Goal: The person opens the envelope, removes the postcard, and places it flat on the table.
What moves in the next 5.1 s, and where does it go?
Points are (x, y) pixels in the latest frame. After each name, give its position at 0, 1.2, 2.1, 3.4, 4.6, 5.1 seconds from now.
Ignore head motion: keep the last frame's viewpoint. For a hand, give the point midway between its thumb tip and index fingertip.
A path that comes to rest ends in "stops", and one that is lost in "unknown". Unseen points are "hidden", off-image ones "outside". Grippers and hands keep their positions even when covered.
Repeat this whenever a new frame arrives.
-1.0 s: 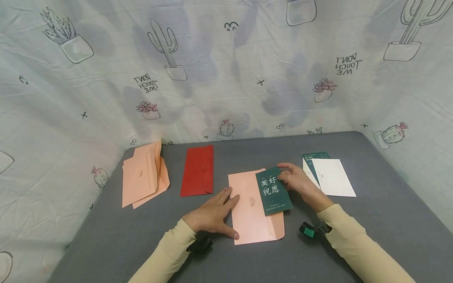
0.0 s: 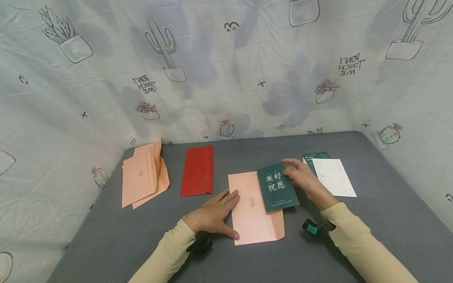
green postcard with white Chinese characters: (277, 186) (283, 181) (290, 176) (295, 177) (302, 177) (304, 178)
right hand: (282, 166) (290, 161) (297, 157) (304, 158) (312, 158) (312, 160)

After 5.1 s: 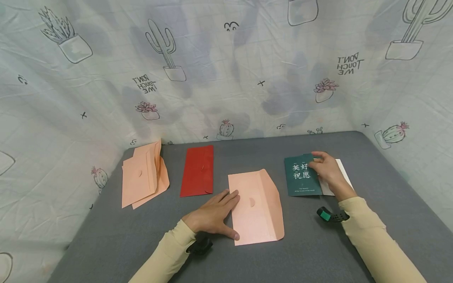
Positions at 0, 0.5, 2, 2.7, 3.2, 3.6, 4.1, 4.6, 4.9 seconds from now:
right hand: (311, 158) (312, 161) (294, 159) (271, 173) (268, 179) (266, 183) (267, 184) (268, 182) (271, 177)

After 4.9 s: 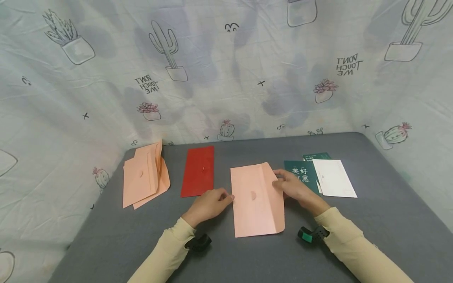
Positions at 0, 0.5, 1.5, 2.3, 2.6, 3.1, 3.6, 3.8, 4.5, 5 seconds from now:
pink envelope: (257, 200) (254, 194) (245, 187) (229, 171) (216, 163) (198, 155) (183, 150) (178, 151) (160, 154) (154, 159)
left hand: (229, 202) (230, 203) (220, 190) (205, 177) (193, 170) (176, 165) (161, 163) (157, 163) (139, 165) (135, 171)
right hand: (271, 178) (270, 173) (266, 183) stops

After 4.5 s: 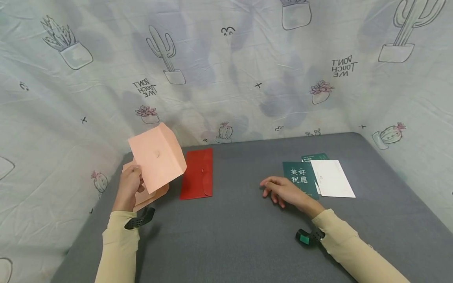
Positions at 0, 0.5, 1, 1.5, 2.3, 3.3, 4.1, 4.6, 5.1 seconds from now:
pink envelope: (158, 157) (153, 161) (155, 164) (152, 167) (154, 168) (152, 170) (152, 175) stops
left hand: (137, 168) (133, 175) (134, 178) (133, 180) (135, 182) (132, 178) (158, 157) (177, 161) (196, 169)

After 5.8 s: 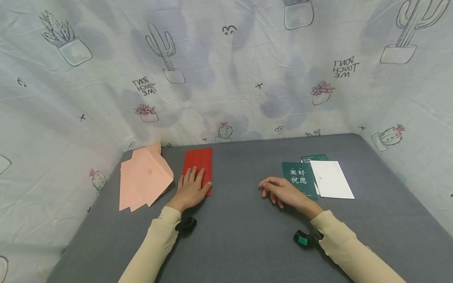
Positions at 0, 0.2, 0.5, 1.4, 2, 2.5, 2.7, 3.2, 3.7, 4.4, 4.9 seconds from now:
red envelope: (197, 173) (197, 173) (199, 175) (221, 193) (237, 206) (240, 208) (240, 209) (243, 208) stops
left hand: (203, 177) (202, 177) (204, 181) (227, 203) (246, 220) (243, 220) (233, 219) (239, 218) (243, 215) unknown

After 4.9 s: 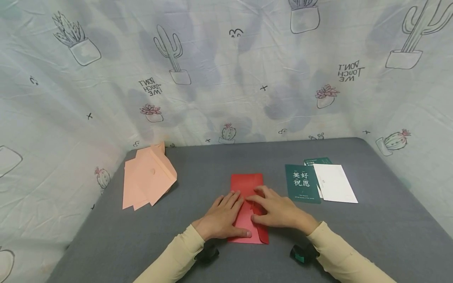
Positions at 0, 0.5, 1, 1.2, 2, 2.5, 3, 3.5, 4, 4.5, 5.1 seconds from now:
right hand: (247, 210) (249, 209) (250, 209) (251, 208) (251, 207) (251, 204) (252, 205) (252, 205) (255, 204) (265, 204) (268, 203)

